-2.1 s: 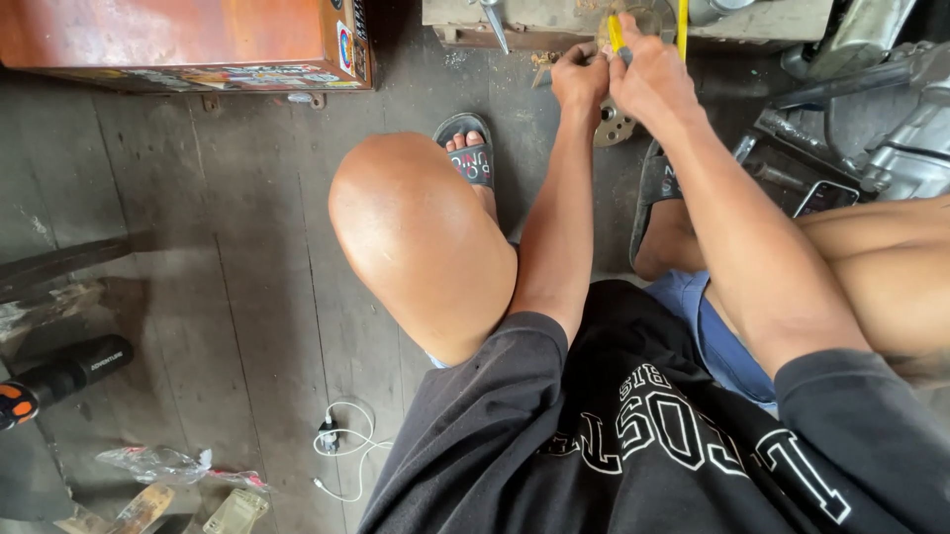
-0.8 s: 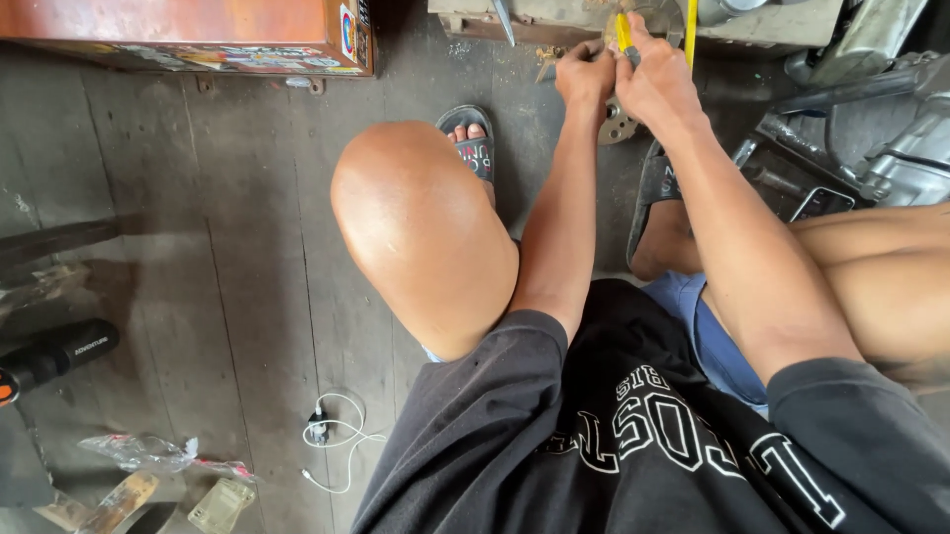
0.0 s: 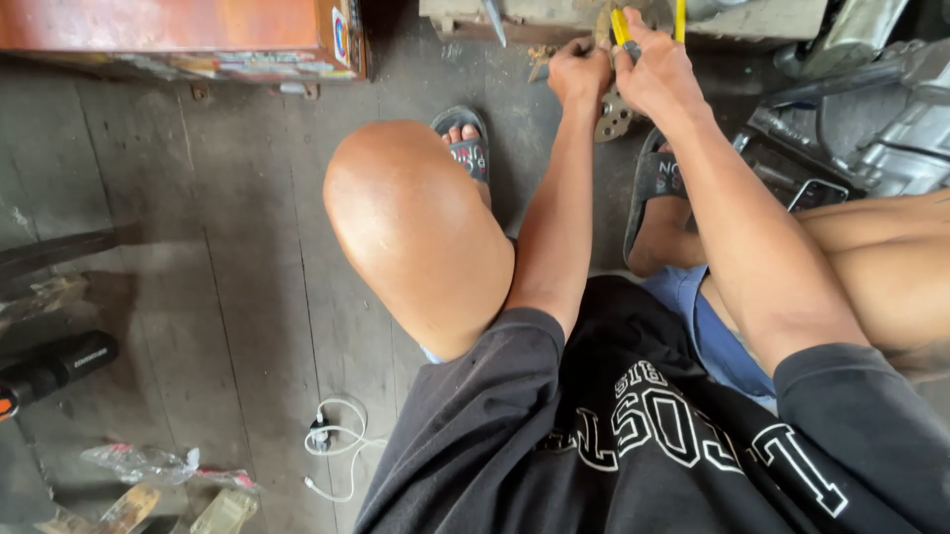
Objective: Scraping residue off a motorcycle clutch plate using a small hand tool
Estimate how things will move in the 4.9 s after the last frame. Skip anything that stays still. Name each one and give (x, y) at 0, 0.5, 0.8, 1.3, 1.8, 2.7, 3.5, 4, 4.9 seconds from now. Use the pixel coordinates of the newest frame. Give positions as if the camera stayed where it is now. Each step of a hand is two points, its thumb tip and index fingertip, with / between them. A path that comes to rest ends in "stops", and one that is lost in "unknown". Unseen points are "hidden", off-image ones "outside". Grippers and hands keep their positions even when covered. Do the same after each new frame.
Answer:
yellow and gray utility knife: (620, 30) (622, 38) (623, 32) (619, 39) (621, 28) (619, 58) (628, 38) (618, 42) (633, 48)
ring-shaped clutch plate: (625, 24) (627, 27) (626, 25) (627, 26) (626, 34) (622, 35) (621, 37) (623, 39) (612, 41)
left hand: (601, 52)/(594, 52) (603, 50)/(594, 51) (604, 50)/(596, 51) (603, 53)/(595, 51) (627, 60)/(618, 56) (600, 62)/(586, 51) (600, 61)/(584, 52) (599, 64)/(585, 57) (587, 52)/(581, 56)
right hand: (624, 59)/(632, 17) (626, 59)/(631, 18) (630, 58)/(636, 17) (625, 61)/(630, 18) (626, 56)/(627, 16) (631, 84)/(623, 47) (628, 66)/(632, 28) (629, 62)/(630, 27) (636, 75)/(640, 35)

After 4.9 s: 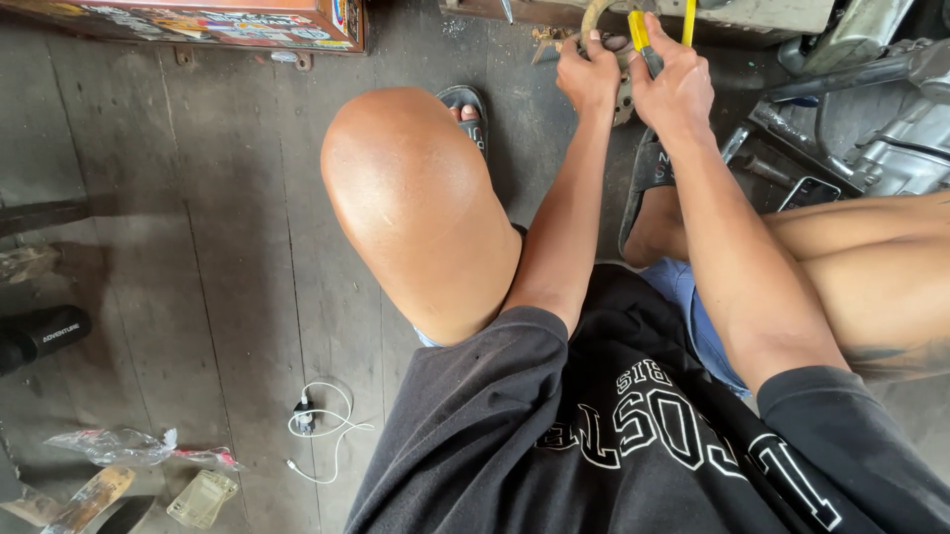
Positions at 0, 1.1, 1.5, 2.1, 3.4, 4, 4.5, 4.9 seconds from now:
left hand: (591, 36)/(585, 39) (598, 45)/(591, 47) (595, 48)/(588, 55) (582, 23)/(593, 28) (584, 28)/(591, 40) (582, 25)/(594, 33) (590, 31)/(606, 42) (604, 25)/(603, 25)

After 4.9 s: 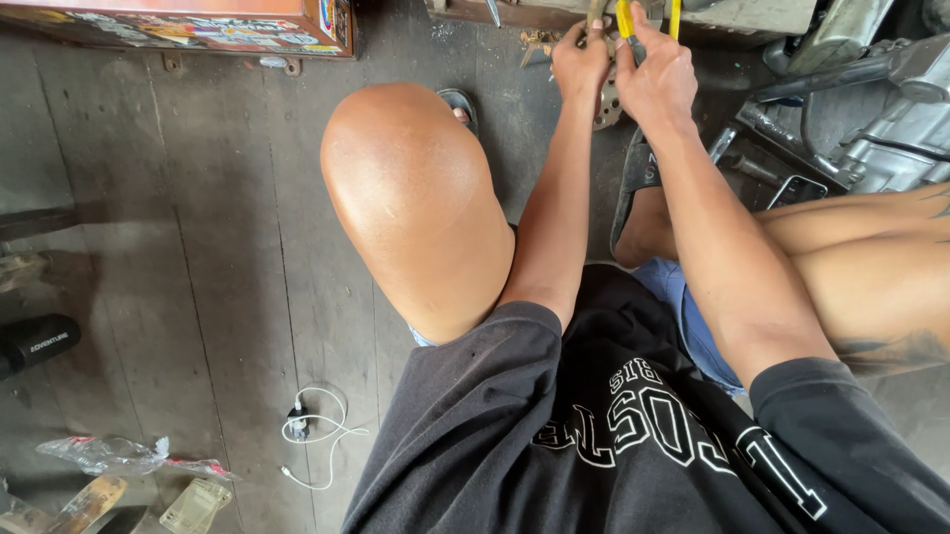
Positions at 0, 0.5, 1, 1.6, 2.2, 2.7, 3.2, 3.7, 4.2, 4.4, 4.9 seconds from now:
ring-shaped clutch plate: (616, 21) (605, 23) (607, 22) (606, 28) (607, 23) (605, 27) stops
left hand: (594, 24)/(594, 24) (577, 20)/(575, 22) (578, 25)/(580, 26) (581, 27)/(577, 28) (578, 24)/(575, 26) (577, 27)/(572, 27) (576, 29)/(570, 32) stops

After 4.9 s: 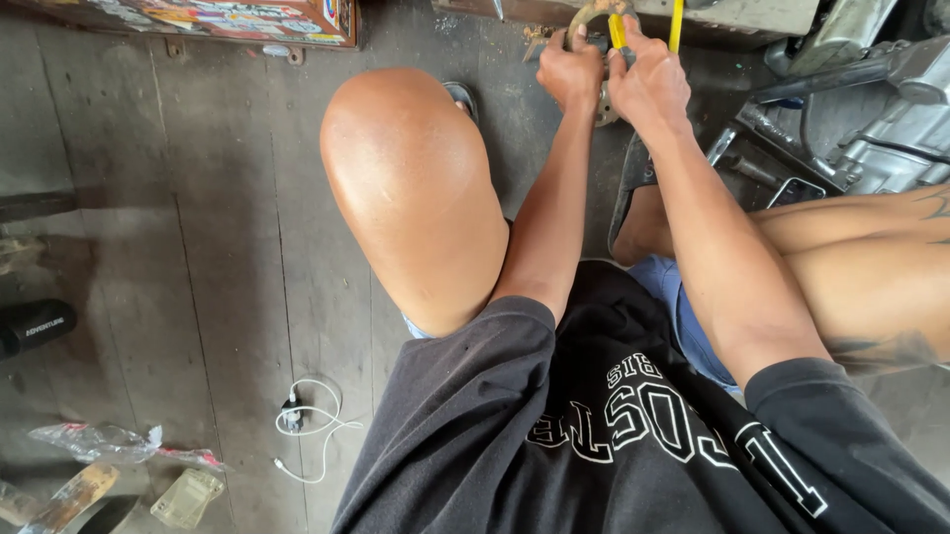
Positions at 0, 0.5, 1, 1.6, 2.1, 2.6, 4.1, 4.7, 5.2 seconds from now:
yellow and gray utility knife: (617, 33) (620, 35) (623, 31) (621, 27) (633, 26) (626, 25) (629, 26) (628, 33) (645, 23)
left hand: (577, 34)/(570, 36) (574, 38)/(570, 38) (577, 38)/(570, 41) (578, 34)/(596, 32) (589, 36)/(590, 45) stops
right hand: (617, 61)/(625, 23) (620, 68)/(626, 29) (624, 60)/(633, 22) (620, 54)/(631, 14) (632, 55)/(640, 12) (627, 50)/(634, 11) (626, 42)/(638, 14) (631, 48)/(635, 32) (635, 31)/(636, 13)

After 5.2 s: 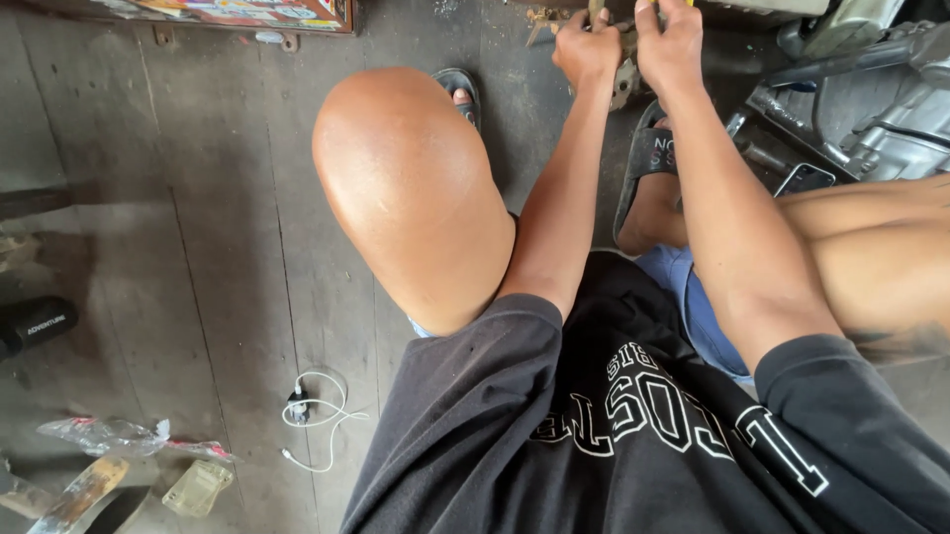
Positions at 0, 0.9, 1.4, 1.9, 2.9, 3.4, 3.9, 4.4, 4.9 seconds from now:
yellow and gray utility knife: (655, 6) (649, 15) (642, 8) (641, 9) (642, 4) (642, 1) (635, 4) (626, 14) (622, 3)
ring-shaped clutch plate: (617, 12) (617, 13) (619, 4) (619, 12) (631, 4) (631, 7) outside stops
left hand: (601, 23)/(594, 24) (595, 23)/(589, 22) (591, 20)/(583, 20) (596, 24)/(579, 27) (607, 19)/(590, 14) (608, 19)/(591, 17) (604, 10)/(594, 8) (600, 7)/(600, 8) outside/(602, 18)
right hand: (644, 15)/outside (645, 37)/outside (642, 38)/outside (642, 38)/outside (641, 36)/outside (641, 27)/outside (635, 32)/outside (633, 39)/(634, 4) (628, 35)/outside

